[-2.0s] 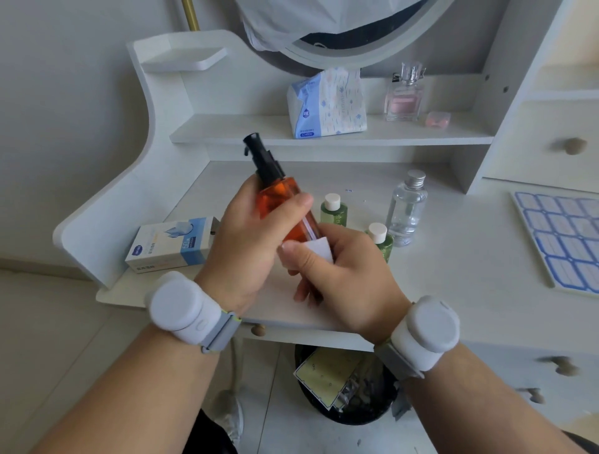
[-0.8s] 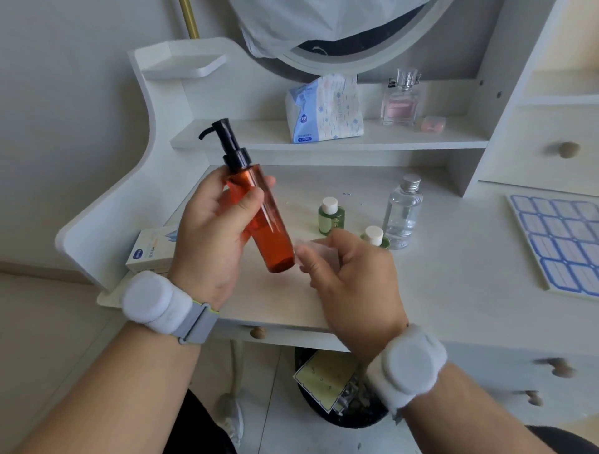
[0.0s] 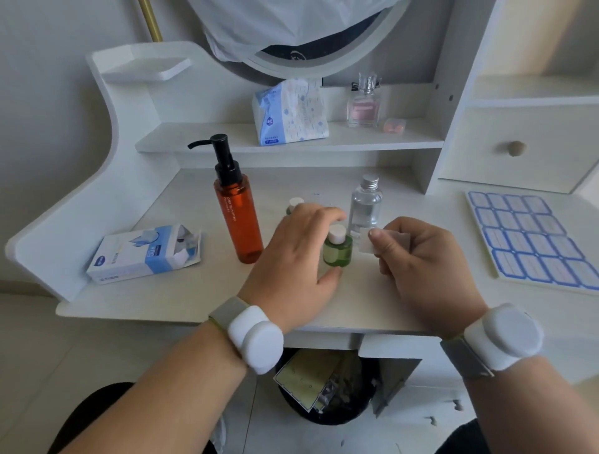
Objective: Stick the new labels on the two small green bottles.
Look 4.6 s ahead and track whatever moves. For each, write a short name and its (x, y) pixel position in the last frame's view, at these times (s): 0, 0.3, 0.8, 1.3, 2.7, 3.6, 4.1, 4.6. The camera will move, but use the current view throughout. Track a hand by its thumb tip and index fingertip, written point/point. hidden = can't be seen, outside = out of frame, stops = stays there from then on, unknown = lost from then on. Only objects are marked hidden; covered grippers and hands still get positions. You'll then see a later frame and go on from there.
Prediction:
small green bottle with white cap: (337, 247) (333, 245) (331, 239) (318, 222) (322, 229) (328, 232) (327, 232) (333, 235)
small white wipe sheet: (386, 242) (365, 254) (345, 248) (327, 230) (338, 246) (345, 244) (342, 244) (324, 252)
left hand: (338, 267)/(343, 219) (338, 255)/(353, 222) (339, 271)/(347, 211) (326, 244)/(328, 199) (305, 219)/(327, 207) (313, 223)/(332, 208) (312, 223)/(331, 209) (324, 222)/(332, 213)
right hand: (372, 228)/(382, 258) (354, 242)/(366, 264) (329, 241)/(357, 252) (330, 233)/(334, 232) (338, 244)/(320, 217) (341, 243)/(325, 220) (341, 240)/(327, 221) (322, 253)/(326, 231)

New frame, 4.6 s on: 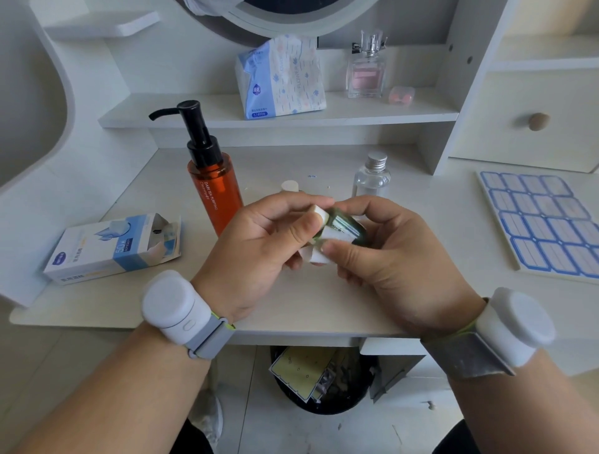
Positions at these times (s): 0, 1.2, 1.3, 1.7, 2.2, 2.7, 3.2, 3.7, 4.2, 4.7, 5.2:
small green bottle with white cap: (337, 228) (333, 222) (328, 218) (341, 234) (338, 219) (330, 221) (335, 233) (326, 230) (328, 244) stops
small green bottle with white cap: (290, 188) (290, 188) (290, 188) (290, 188) (290, 188) (290, 188) (290, 188) (297, 196) (302, 201) (306, 205) (293, 220)
small white wipe sheet: (324, 246) (329, 238) (331, 234) (340, 226) (332, 231) (330, 236) (342, 221) (351, 216) (358, 218) (355, 215) (360, 215)
left hand: (324, 212)/(333, 199) (315, 201)/(322, 204) (315, 203)/(321, 200) (323, 229)/(340, 201) (315, 217)/(331, 199) (307, 210)/(319, 211) (309, 217)/(326, 206) (305, 210)/(320, 194) (343, 238)/(319, 190) (282, 219)/(307, 179) (298, 220)/(291, 183)
right hand: (322, 248)/(326, 222) (333, 233)/(315, 219) (342, 227)/(317, 216) (349, 214)/(334, 223) (329, 238)/(323, 219) (339, 225)/(325, 234) (357, 210)/(325, 215) (365, 214)/(354, 227) (376, 209)/(364, 224) (375, 211)/(363, 223) (379, 209)/(369, 226)

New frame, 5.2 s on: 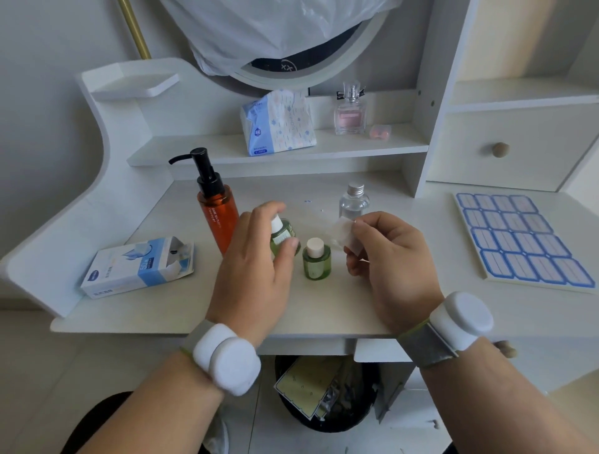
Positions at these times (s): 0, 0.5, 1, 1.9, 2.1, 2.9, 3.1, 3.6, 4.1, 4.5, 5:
small green bottle with white cap: (283, 237) (283, 263) (287, 272) (298, 265) (304, 265) (294, 268) (301, 268) (318, 281) (315, 279) (314, 283) (296, 270)
small white wipe sheet: (343, 233) (291, 277) (297, 268) (308, 288) (311, 286) (312, 281) (310, 281) (309, 292) (330, 272) (318, 267) (324, 285)
left hand: (290, 238)/(284, 208) (321, 304)/(312, 225) (299, 278)/(308, 225) (287, 245)/(310, 230) (293, 246)/(316, 230) (301, 248)/(326, 232) (295, 248)/(315, 227) (310, 253)/(317, 236) (306, 254)/(315, 240) (306, 255)/(316, 239) (294, 251)/(307, 232)
right hand: (358, 228)/(350, 242) (300, 273)/(294, 279) (307, 255)/(322, 258) (318, 282)/(286, 289) (323, 280)/(291, 288) (311, 260)/(291, 288) (303, 276)/(291, 283) (300, 283)/(311, 283) (347, 253)/(317, 281) (329, 255)/(314, 268) (332, 269)/(311, 268)

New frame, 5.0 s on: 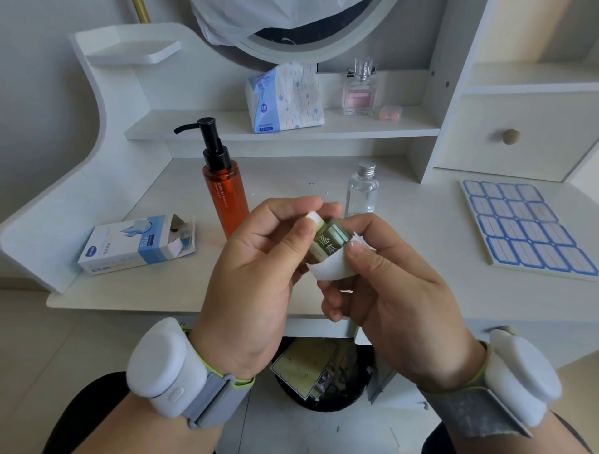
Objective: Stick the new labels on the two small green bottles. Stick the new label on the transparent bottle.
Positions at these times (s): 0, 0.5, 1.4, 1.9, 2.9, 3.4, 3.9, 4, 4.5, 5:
small green bottle with white cap: (328, 239) (326, 236) (287, 249) (298, 237) stops
clear bottle with silver cap: (362, 193) (362, 193) (362, 193) (362, 193) (398, 206) (381, 218) (379, 220) (387, 228) (366, 225) (365, 230)
small white wipe sheet: (338, 264) (335, 256) (343, 260) (389, 233) (412, 218) (394, 251) (388, 239) (395, 229) (383, 261) (379, 243)
left hand: (311, 226)/(324, 207) (304, 226)/(319, 208) (288, 236)/(290, 220) (306, 216)/(305, 192) (399, 167)/(397, 172) (372, 178)/(378, 165) (362, 166)/(377, 192) (376, 175)/(385, 201) (339, 163)/(359, 188) (338, 164)/(359, 188)
right hand: (347, 247)/(324, 247) (346, 242)/(332, 251) (345, 242)/(343, 262) (393, 212)/(387, 232) (417, 201)/(416, 209) (385, 237)/(381, 205) (378, 235)/(371, 203) (382, 224)/(377, 214) (372, 251)/(368, 220) (371, 238)/(367, 221)

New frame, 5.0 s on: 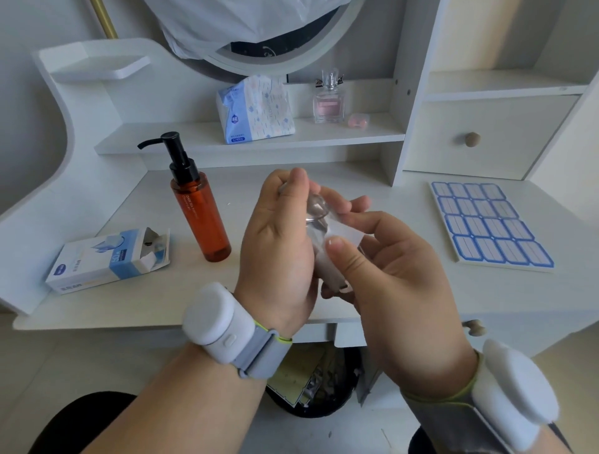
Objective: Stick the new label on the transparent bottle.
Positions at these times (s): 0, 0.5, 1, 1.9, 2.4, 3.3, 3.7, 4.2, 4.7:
clear bottle with silver cap: (324, 236) (343, 237) (332, 228) (336, 236) (332, 230) (347, 238) (328, 234) (326, 237) (344, 233)
small white wipe sheet: (339, 248) (337, 235) (339, 260) (342, 239) (339, 258) (336, 251) (343, 274) (344, 267) (333, 272)
left hand: (297, 174)/(319, 196) (314, 182)/(330, 200) (302, 174)/(323, 193) (314, 170)/(335, 196) (314, 166)/(329, 191) (324, 185)/(341, 208) (304, 169)/(330, 192) (305, 171)/(328, 199) (331, 183)/(347, 200)
right hand: (331, 244)/(327, 227) (327, 232)/(348, 241) (335, 243)/(330, 223) (342, 228)/(355, 241) (336, 242)/(349, 234) (332, 242)/(359, 251) (335, 262)/(349, 238) (340, 252)/(345, 229) (328, 254)/(350, 233)

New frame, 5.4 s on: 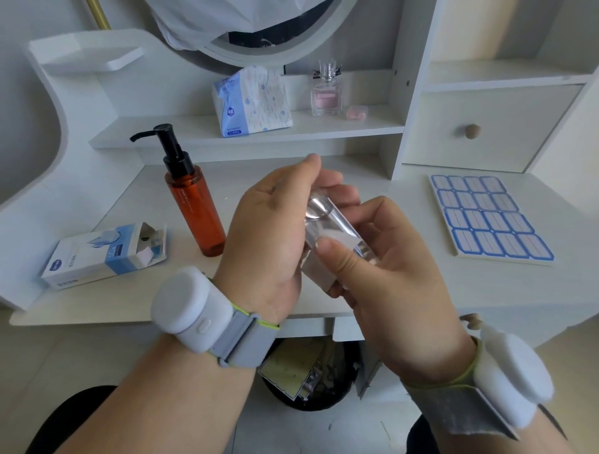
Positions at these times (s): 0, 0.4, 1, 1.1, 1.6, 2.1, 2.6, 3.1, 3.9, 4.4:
clear bottle with silver cap: (332, 227) (340, 229) (336, 230) (335, 229) (332, 222) (328, 227) (341, 229) (327, 225) (314, 236) (319, 237)
small white wipe sheet: (328, 258) (344, 237) (347, 240) (352, 249) (347, 251) (344, 250) (354, 235) (343, 253) (358, 264) (363, 273)
left hand: (313, 160)/(341, 184) (349, 179)/(357, 197) (342, 188)/(347, 198) (347, 179)/(349, 195) (336, 172)/(346, 183) (324, 184)/(338, 195) (348, 177)/(354, 203) (310, 176)/(335, 196) (312, 191)/(321, 204) (348, 219)/(330, 192)
right hand: (320, 241)/(336, 238) (334, 230)/(348, 237) (347, 228)/(339, 239) (353, 236)/(334, 235) (342, 239)/(330, 226) (339, 239)/(325, 233) (346, 220)/(350, 255) (337, 239)/(325, 238) (364, 242)/(369, 261) (365, 250)/(375, 267)

